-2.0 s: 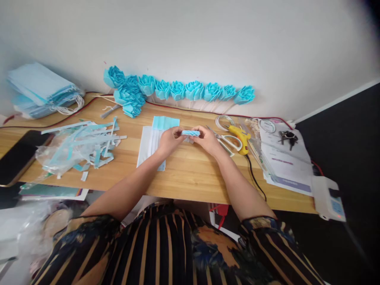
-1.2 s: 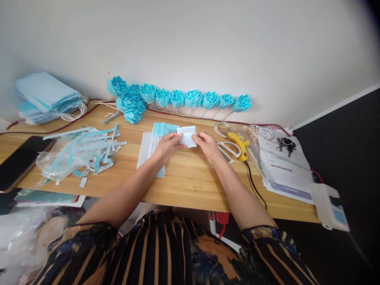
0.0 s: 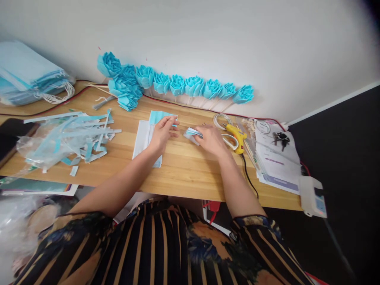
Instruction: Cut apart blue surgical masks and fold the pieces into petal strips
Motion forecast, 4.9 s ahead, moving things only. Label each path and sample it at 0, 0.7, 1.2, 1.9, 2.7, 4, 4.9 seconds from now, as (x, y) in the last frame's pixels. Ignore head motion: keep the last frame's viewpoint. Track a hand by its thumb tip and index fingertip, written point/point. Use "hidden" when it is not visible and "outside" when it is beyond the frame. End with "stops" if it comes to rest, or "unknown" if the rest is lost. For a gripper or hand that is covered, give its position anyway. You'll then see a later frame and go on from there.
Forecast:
folded blue and white mask piece: (192, 135) (189, 126) (190, 132) (190, 128) (189, 127) (190, 128) (189, 130)
left hand: (176, 116)/(177, 119) (189, 125)/(184, 126) (188, 130)/(185, 130) (180, 120)/(178, 116) (185, 126)/(182, 128) (191, 130)/(189, 132) (185, 119)/(185, 130)
right hand: (196, 135)/(194, 137) (192, 126)/(191, 125) (190, 129)/(191, 129) (191, 128)/(191, 127) (194, 126)/(195, 117) (196, 123)/(198, 124) (195, 126)/(196, 125)

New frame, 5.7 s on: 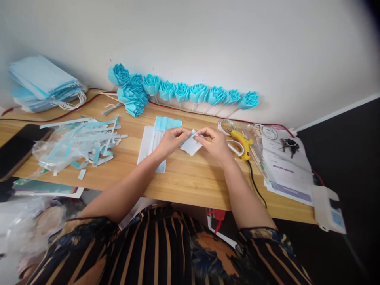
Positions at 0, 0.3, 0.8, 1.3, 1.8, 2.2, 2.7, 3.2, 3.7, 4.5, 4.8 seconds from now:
folded blue and white mask piece: (191, 143) (193, 139) (192, 136) (190, 135) (190, 135) (190, 132) (193, 136) (193, 134) (189, 134) (191, 131) (193, 133)
left hand: (194, 132)/(191, 138) (194, 138)/(190, 137) (189, 138)/(188, 136) (186, 138)/(185, 138) (189, 135)/(188, 135) (189, 132)/(190, 133) (180, 128)/(182, 124) (196, 136)/(192, 130) (187, 130)/(186, 132) (188, 130)/(188, 131) (190, 133)/(188, 134)
right hand: (194, 137)/(194, 136) (193, 138)/(194, 127) (192, 139)/(191, 136) (191, 140)/(191, 134) (192, 137)/(192, 134) (193, 134)/(192, 132) (197, 136)/(195, 135) (196, 130)/(195, 131) (192, 134)/(192, 131) (192, 138)/(198, 114) (193, 134)/(192, 131)

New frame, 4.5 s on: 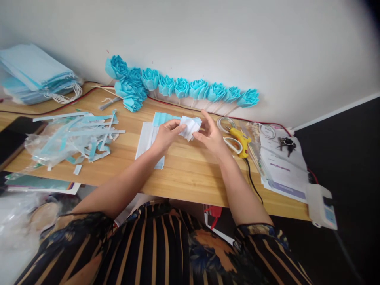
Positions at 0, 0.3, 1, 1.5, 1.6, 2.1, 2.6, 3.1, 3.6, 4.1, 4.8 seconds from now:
folded blue and white mask piece: (191, 127) (192, 129) (192, 138) (193, 127) (191, 129) (189, 130) (188, 131) (187, 133) (189, 132) (192, 132) (191, 134)
left hand: (187, 126)/(187, 127) (189, 129)/(187, 131) (179, 129)/(182, 124) (193, 127)/(193, 125) (190, 126)/(188, 128) (185, 130)/(185, 129) (185, 133)/(185, 128) (186, 129)/(183, 130) (189, 129)/(185, 129) (192, 128)/(187, 127) (186, 127)/(188, 127)
right hand: (191, 134)/(198, 110) (193, 131)/(191, 128) (197, 135)/(193, 134) (196, 125)/(194, 126) (195, 127)/(192, 126) (194, 132)/(195, 132) (191, 135)/(191, 131) (192, 132)/(193, 133) (188, 134)/(188, 130) (197, 131)/(196, 128) (192, 130)/(191, 131)

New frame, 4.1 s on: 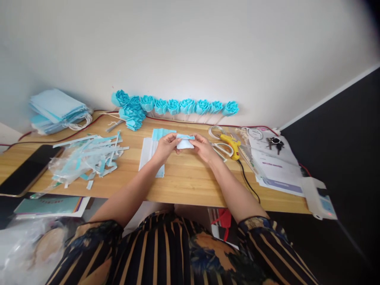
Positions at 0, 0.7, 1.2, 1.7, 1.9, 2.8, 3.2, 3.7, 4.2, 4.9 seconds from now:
right hand: (189, 141)/(189, 138) (186, 141)/(185, 141) (185, 142)/(184, 144) (187, 141)/(186, 142) (188, 140)/(187, 141) (188, 141)/(186, 140) (188, 141)/(185, 141) (186, 143)/(185, 143) (186, 141)/(185, 142) (187, 141)/(185, 146)

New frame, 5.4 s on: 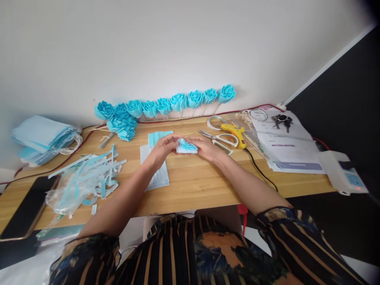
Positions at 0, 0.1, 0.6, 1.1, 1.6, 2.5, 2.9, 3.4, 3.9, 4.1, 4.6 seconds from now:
folded blue and white mask piece: (187, 146) (186, 147) (178, 142) (181, 144) (189, 141) (181, 142) (181, 142) (181, 145) (182, 146) (182, 146) (184, 149)
left hand: (181, 142)/(183, 139) (181, 144)/(183, 140) (175, 140)/(173, 141) (182, 143)/(178, 144) (172, 137)/(169, 132) (181, 143)/(179, 144) (180, 142)/(176, 145) (174, 143)/(176, 142) (171, 137)/(177, 134) (181, 143)/(178, 144) (166, 136)/(167, 136)
right hand: (186, 142)/(186, 146) (185, 142)/(185, 145) (183, 141)/(180, 142) (185, 139)/(186, 142) (192, 142)/(193, 143) (183, 139)/(183, 140) (185, 138)/(185, 140) (189, 139)/(183, 138) (183, 143)/(183, 144) (184, 143)/(184, 144) (187, 147)/(186, 148)

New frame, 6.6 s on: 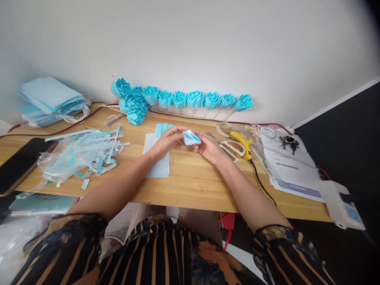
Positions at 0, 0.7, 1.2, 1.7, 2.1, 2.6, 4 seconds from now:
folded blue and white mask piece: (191, 138) (189, 138) (190, 138) (190, 136) (190, 142) (192, 143) (196, 148)
left hand: (185, 134)/(187, 131) (186, 134)/(185, 135) (187, 135)/(181, 143) (187, 138)/(187, 134) (181, 139)/(186, 140) (190, 138)/(187, 138) (193, 153)/(197, 154)
right hand: (196, 134)/(193, 134) (190, 138)/(188, 138) (192, 136)/(192, 139) (192, 136)/(192, 134) (200, 131)/(193, 130) (190, 140)/(190, 142) (200, 148)/(197, 145)

